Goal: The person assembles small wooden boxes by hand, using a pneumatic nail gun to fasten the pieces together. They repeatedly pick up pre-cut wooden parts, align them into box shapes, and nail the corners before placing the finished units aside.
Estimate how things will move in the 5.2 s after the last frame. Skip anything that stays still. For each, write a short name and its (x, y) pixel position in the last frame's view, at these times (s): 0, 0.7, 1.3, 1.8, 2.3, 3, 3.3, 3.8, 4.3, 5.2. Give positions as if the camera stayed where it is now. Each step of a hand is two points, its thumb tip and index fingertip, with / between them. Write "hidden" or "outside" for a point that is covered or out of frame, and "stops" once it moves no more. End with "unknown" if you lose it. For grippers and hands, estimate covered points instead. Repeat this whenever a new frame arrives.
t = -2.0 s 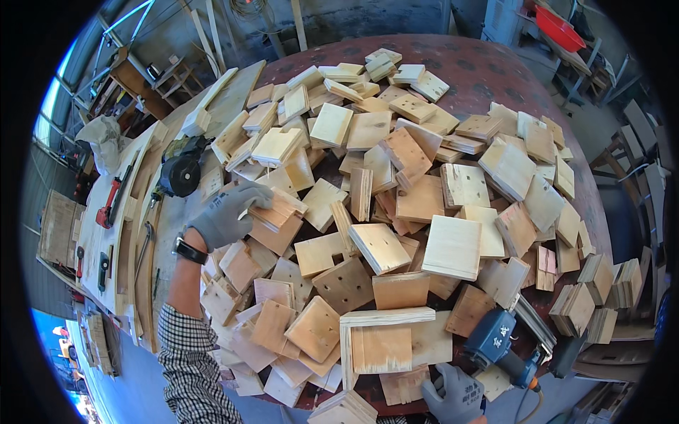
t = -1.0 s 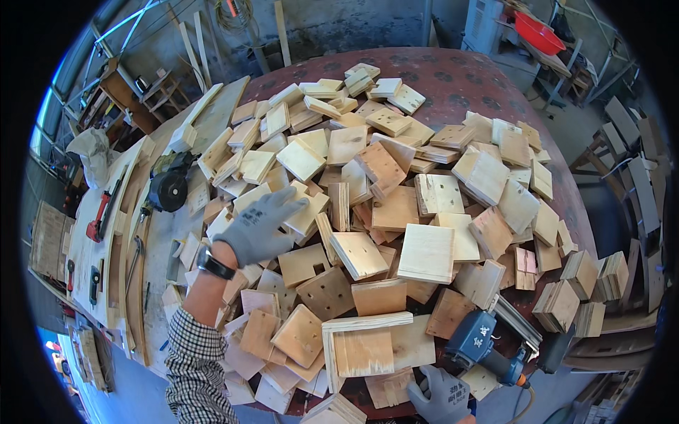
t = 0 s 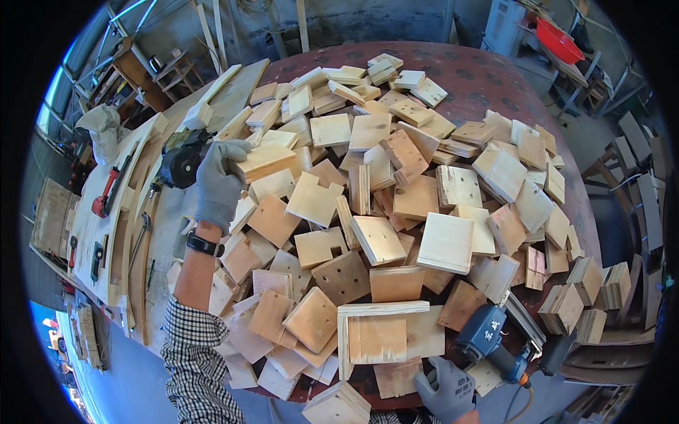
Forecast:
light yellow plywood block: (265, 162) (270, 211) (253, 235) (261, 246) stops
brown plywood block with holes: (404, 155) (404, 155) (404, 155) (404, 155) (331, 160) (297, 188) stops
orange-brown plywood block: (416, 197) (416, 197) (416, 197) (416, 197) (416, 197) (416, 197) (404, 193) (431, 132) hidden hidden
left hand: (239, 169)/(240, 158) (246, 223)/(253, 216) (231, 256)/(241, 235) (329, 385)/(325, 360) (388, 410)/(381, 384) stops
right hand: (420, 375)/(431, 359) (418, 375)/(431, 359) (413, 394)/(434, 366) (416, 177)/(425, 147) (341, 150)/(324, 127) (407, 156)/(384, 131) (419, 213)/(396, 168) (391, 168)/(380, 168) (426, 192)/(415, 180) (442, 188)/(426, 176)

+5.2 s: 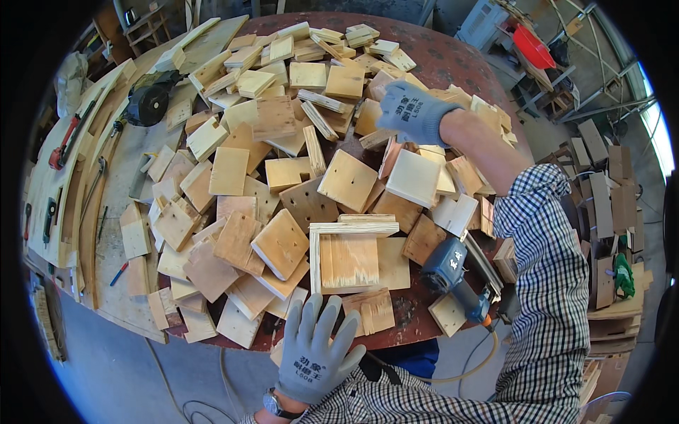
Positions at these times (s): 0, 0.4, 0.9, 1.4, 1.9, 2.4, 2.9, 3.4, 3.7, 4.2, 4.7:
pale square plywood block: hidden (397, 82) (407, 164) (349, 259) (354, 256) (347, 249) (452, 215) (447, 222) (451, 223) (353, 256) (343, 254)
tan plywood block with chipped veneer: (349, 261) (349, 261) (349, 261) hidden hidden hidden (345, 257) (339, 248) (347, 247) (281, 194) (296, 213)
pinkish plywood block: (389, 157) (374, 112) (374, 136) (374, 153) stops
left hand: (358, 351)/(350, 321) (355, 349)/(349, 318) (350, 344)/(349, 311) (330, 332)/(320, 298) (329, 293)/(337, 240) (319, 291)/(327, 229) (322, 281)/(337, 239) (315, 274)/(321, 236) (326, 268)/(327, 236) (249, 245)/(237, 211) (266, 254)/(256, 220)
right hand: (405, 135)/(392, 123) (405, 97)/(398, 76) (456, 180)/(456, 142) (361, 292)/(358, 281) (356, 290)/(359, 247) (368, 273)/(363, 235) (448, 259)/(450, 219) (446, 268)/(446, 227) (448, 270)/(454, 226) (368, 288)/(374, 250) (348, 284)/(360, 245)

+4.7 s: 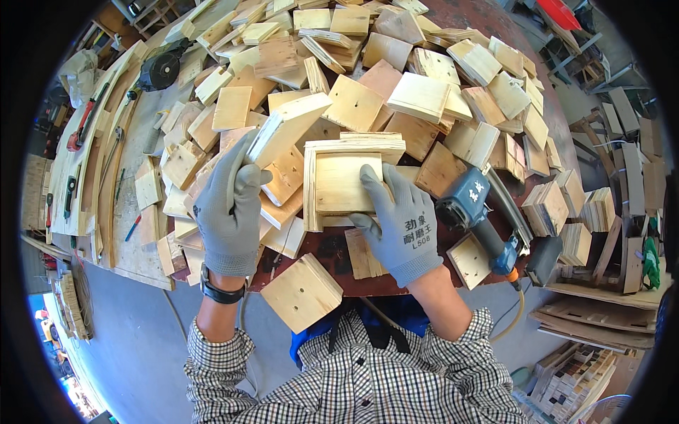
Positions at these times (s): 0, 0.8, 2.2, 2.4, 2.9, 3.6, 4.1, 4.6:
pale square plywood block: (348, 182) (382, 156) (421, 184) (453, 164) (453, 165) (478, 165) (531, 142) (518, 142)
tan plywood block with chipped veneer: (286, 127) (291, 131) (344, 177) (353, 180) stops
left hand: (251, 168)/(247, 139) (256, 175)/(246, 145) (330, 212)/(337, 182) (330, 215)/(335, 185) (340, 222)/(335, 185) (353, 212)/(349, 158) (337, 209)/(341, 161) (337, 209)/(341, 155)
right hand: (355, 218)/(367, 171) (397, 197)/(407, 160) (426, 235)/(462, 166) (467, 221)/(469, 166) (467, 218)/(460, 171) (498, 215)/(462, 182) (533, 189)/(517, 173) (525, 160)/(535, 141)

